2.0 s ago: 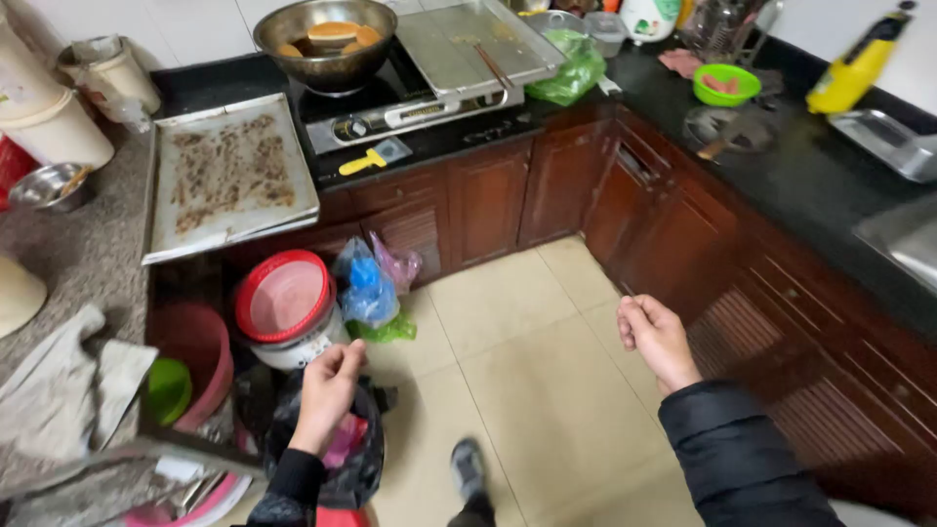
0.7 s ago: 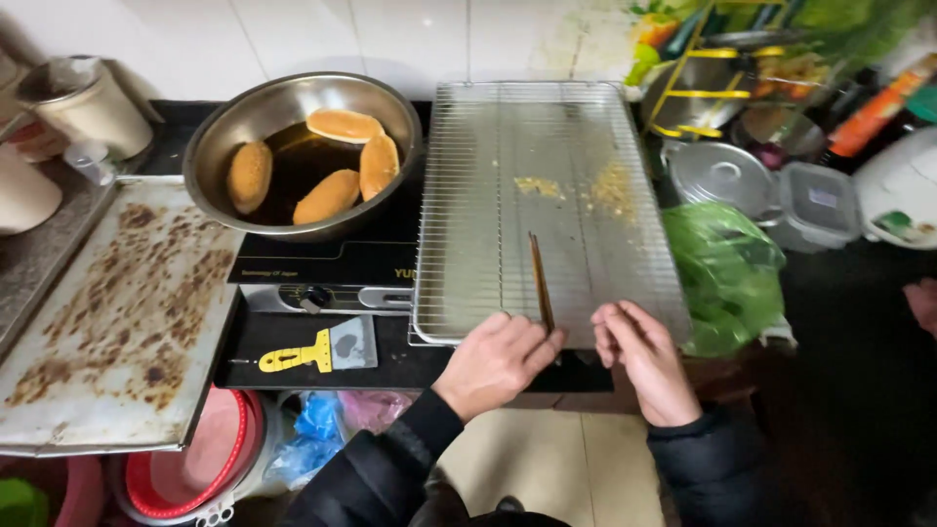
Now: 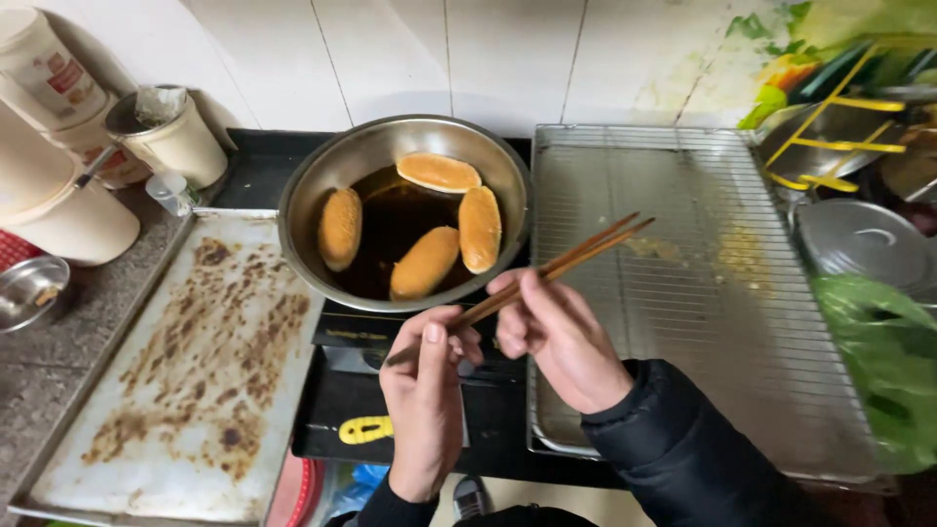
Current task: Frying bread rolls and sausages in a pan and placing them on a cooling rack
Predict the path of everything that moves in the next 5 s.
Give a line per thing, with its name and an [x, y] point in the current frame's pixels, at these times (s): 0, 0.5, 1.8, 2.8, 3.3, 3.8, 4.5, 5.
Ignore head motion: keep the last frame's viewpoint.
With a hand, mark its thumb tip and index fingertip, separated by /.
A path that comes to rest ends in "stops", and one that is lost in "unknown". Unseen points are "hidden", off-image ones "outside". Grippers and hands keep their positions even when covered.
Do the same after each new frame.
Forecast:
pair of wooden chopsticks: [524, 287] [397, 243] [378, 142] [408, 149] [408, 138] [410, 135] [419, 143] [416, 145]
golden bread roll: [438, 173] [438, 173] [438, 173] [419, 162] [432, 148] [434, 133] [439, 123] [435, 123]
left hand: [435, 326]/[457, 312] [389, 283]/[417, 311] [413, 174]/[412, 181] [410, 209]/[405, 205] [389, 195]/[403, 193] [399, 193]/[401, 190] [421, 198]/[432, 169] [421, 197]/[422, 172]
right hand: [527, 278]/[489, 293] [445, 272]/[402, 279] [571, 257]/[538, 265] [602, 275]/[575, 303] [599, 283]/[573, 308] [596, 288]/[569, 306] [581, 291]/[554, 310] [591, 291]/[563, 310]

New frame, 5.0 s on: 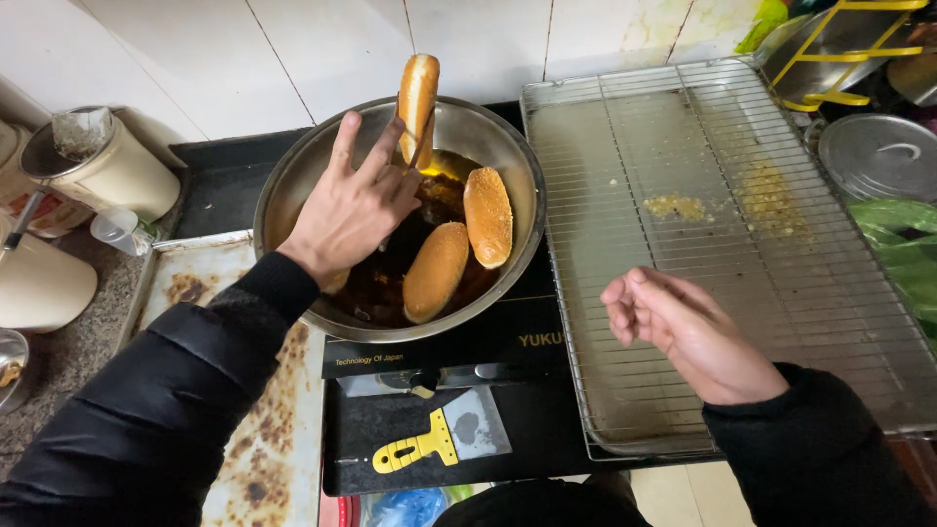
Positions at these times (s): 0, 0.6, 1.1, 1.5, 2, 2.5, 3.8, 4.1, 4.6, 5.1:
pair of wooden chopsticks: [416, 152] [418, 152] [431, 161] [464, 138] [711, 133] [733, 109] [742, 159] [766, 161] [786, 73] [748, 74]
golden bread roll: [417, 110] [420, 110] [431, 124] [504, 107] [731, 101] [720, 99] [815, 95] [849, 98] [849, 98] [762, 111]
left hand: [416, 199]/[413, 170] [421, 200]/[411, 175] [443, 212]/[436, 172] [501, 217]/[496, 191] [740, 193]/[729, 178] [779, 122]/[750, 122] [753, 150]/[727, 177] [796, 138]/[754, 173] [837, 63]/[787, 90] [789, 61]/[743, 86]
right hand: [635, 280]/[605, 305] [652, 283]/[617, 308] [718, 268]/[693, 295] [827, 263]/[800, 289] outside/[914, 294] outside outside/[904, 295] outside/[904, 293] [914, 271]/[875, 295] outside/[924, 308]

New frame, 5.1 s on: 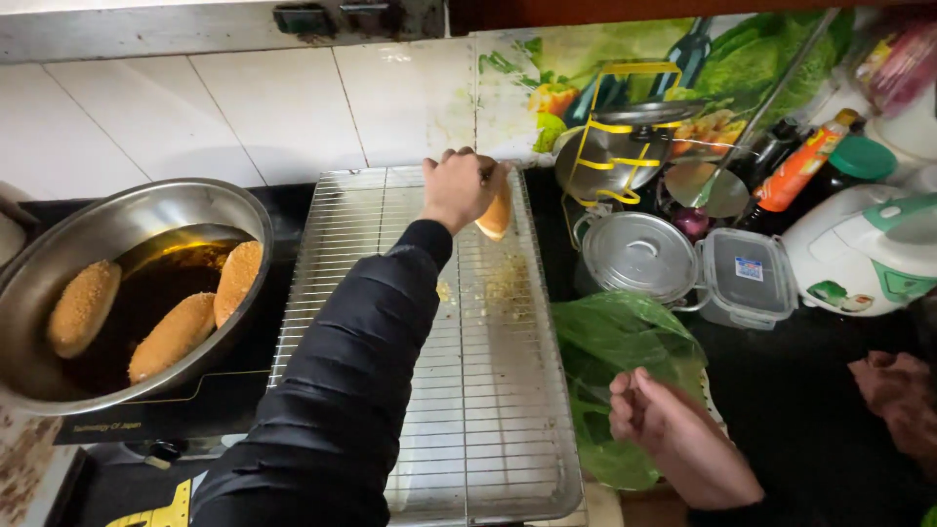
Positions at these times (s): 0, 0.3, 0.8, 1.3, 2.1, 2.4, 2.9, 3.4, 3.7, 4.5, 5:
pair of wooden chopsticks: [485, 173] [454, 166] [128, 261] [165, 266] [126, 286] [168, 248] [168, 230] [164, 225] [157, 215] [153, 226] [134, 249]
golden bread roll: [239, 281] [239, 281] [239, 281] [239, 281] [184, 250] [192, 241] [186, 231] [189, 228] [200, 207] [174, 186] [149, 211]
left hand: [509, 165]/[489, 182] [478, 165]/[471, 175] [158, 251]/[170, 251] [173, 261]/[180, 276] [141, 303]/[144, 296] [181, 295]/[165, 289] [176, 283]/[168, 273] [169, 274]/[164, 263] [161, 274]/[166, 255] [144, 266]/[161, 233] [129, 296]/[140, 264]
right hand: [641, 373]/[612, 390] [621, 361]/[596, 379] [467, 322]/[453, 346] [404, 335]/[390, 359] [362, 340]/[346, 361] [369, 342]/[351, 365] [373, 349]/[354, 372] [379, 350]/[360, 372] [381, 352]/[362, 372] [371, 352]/[355, 374] [379, 355]/[365, 383]

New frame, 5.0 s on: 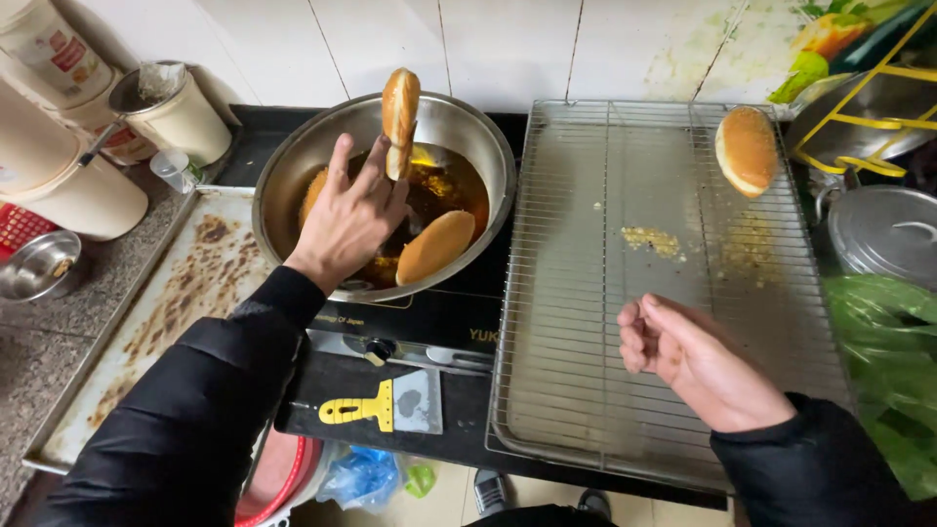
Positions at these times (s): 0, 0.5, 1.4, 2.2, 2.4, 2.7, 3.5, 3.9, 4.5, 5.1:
pair of wooden chopsticks: [401, 158] [395, 183] [395, 196] [393, 187] [392, 188] [392, 188] [417, 166] [597, 118] [684, 164] [682, 168]
golden bread roll: [398, 123] [390, 149] [384, 163] [381, 156] [380, 156] [380, 155] [399, 129] [596, 100] [633, 153] [672, 149]
left hand: [391, 203]/[403, 173] [414, 233]/[403, 194] [416, 237]/[408, 195] [416, 236]/[405, 197] [415, 232]/[398, 207] [416, 234]/[401, 200] [436, 223]/[416, 203] [593, 194]/[602, 183] [732, 176]/[703, 179] [726, 161]/[673, 187]
right hand: [646, 303]/[627, 329] [691, 309]/[669, 335] [721, 304]/[703, 331] [717, 292]/[702, 320] [714, 291]/[701, 320] [715, 292]/[700, 321] [726, 298]/[709, 323] [791, 312]/[765, 333] [906, 378]/[869, 392] [834, 334]/[800, 357]

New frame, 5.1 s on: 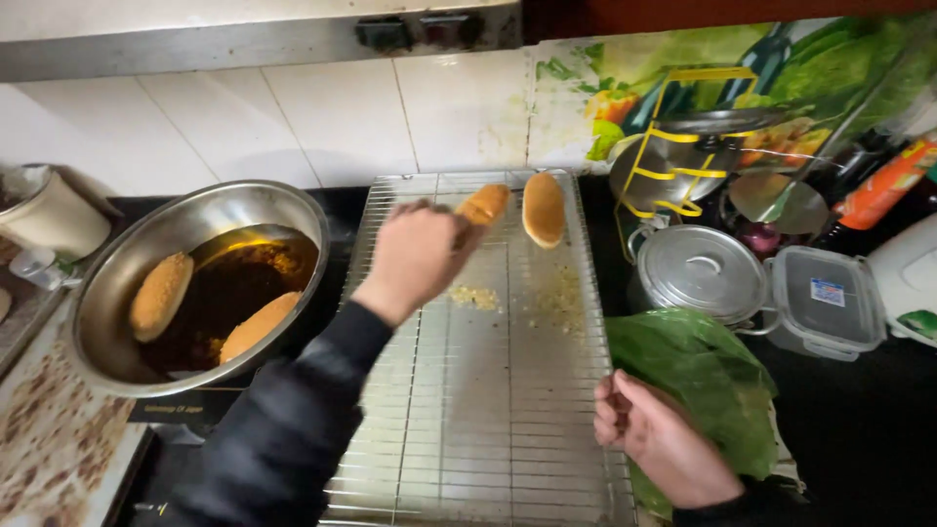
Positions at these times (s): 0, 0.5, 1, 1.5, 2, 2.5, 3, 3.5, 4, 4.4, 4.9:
pair of wooden chopsticks: [460, 237] [412, 284] [465, 288] [463, 287] [169, 301] [186, 300] [124, 284] [168, 291] [175, 267] [234, 243] [226, 229]
golden bread roll: [479, 209] [479, 209] [493, 220] [496, 218] stops
golden bread roll: [261, 326] [261, 326] [261, 326] [261, 326] [261, 326] [249, 323] [238, 294] [231, 268] [225, 253] [252, 239] [241, 230]
left hand: [491, 228]/[459, 253] [408, 278]/[412, 294] [461, 275]/[459, 317] [460, 271]/[467, 310] [190, 288]/[202, 294] [194, 293]/[215, 298] [133, 277]/[148, 285] [180, 289]/[190, 293] [193, 281]/[198, 279] [246, 287]/[233, 277] [233, 269]/[229, 266]
right hand: [620, 372]/[595, 398] [573, 371]/[557, 395] [590, 372]/[574, 394] [586, 375]/[570, 401] [505, 365]/[489, 389] [430, 359]/[416, 374] [403, 345]/[397, 362] [386, 347]/[377, 365] [396, 360]/[384, 377] [405, 367]/[393, 383] [411, 370]/[399, 385]

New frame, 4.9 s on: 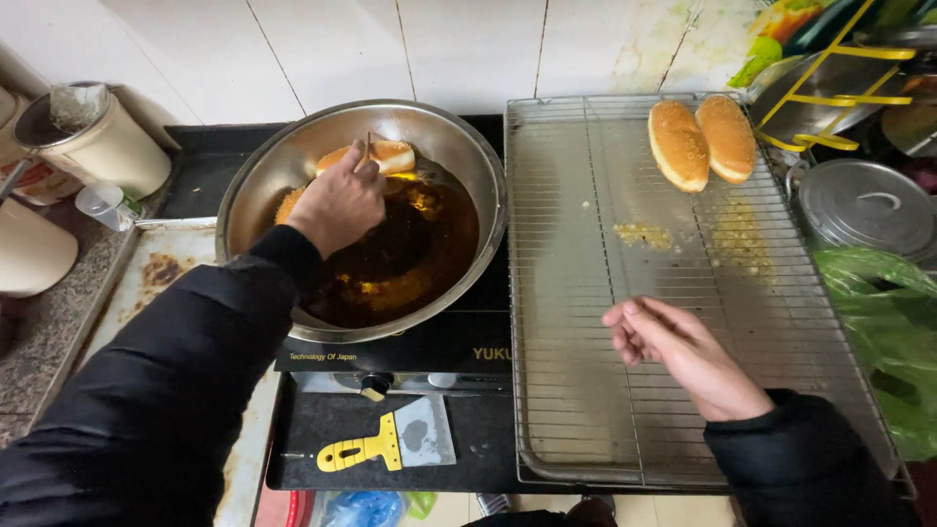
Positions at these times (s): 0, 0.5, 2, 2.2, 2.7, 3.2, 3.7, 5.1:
pair of wooden chopsticks: [366, 155] [374, 149] [401, 190] [405, 193] [402, 199] [402, 197] [396, 197] [393, 190]
golden bread roll: [367, 158] [380, 152] [393, 160] [395, 164] [390, 173] [389, 171] [382, 171] [378, 159]
left hand: [374, 201]/[368, 197] [376, 199]/[373, 194] [421, 241]/[409, 212] [430, 250]/[416, 218] [429, 255]/[412, 223] [430, 251]/[411, 221] [425, 249]/[403, 220] [426, 239]/[405, 210]
right hand: [628, 308]/[604, 324] [627, 307]/[601, 325] [662, 311]/[639, 331] [671, 311]/[650, 333] [679, 308]/[660, 329] [684, 301]/[664, 323] [678, 298]/[658, 318] [685, 292]/[663, 314]

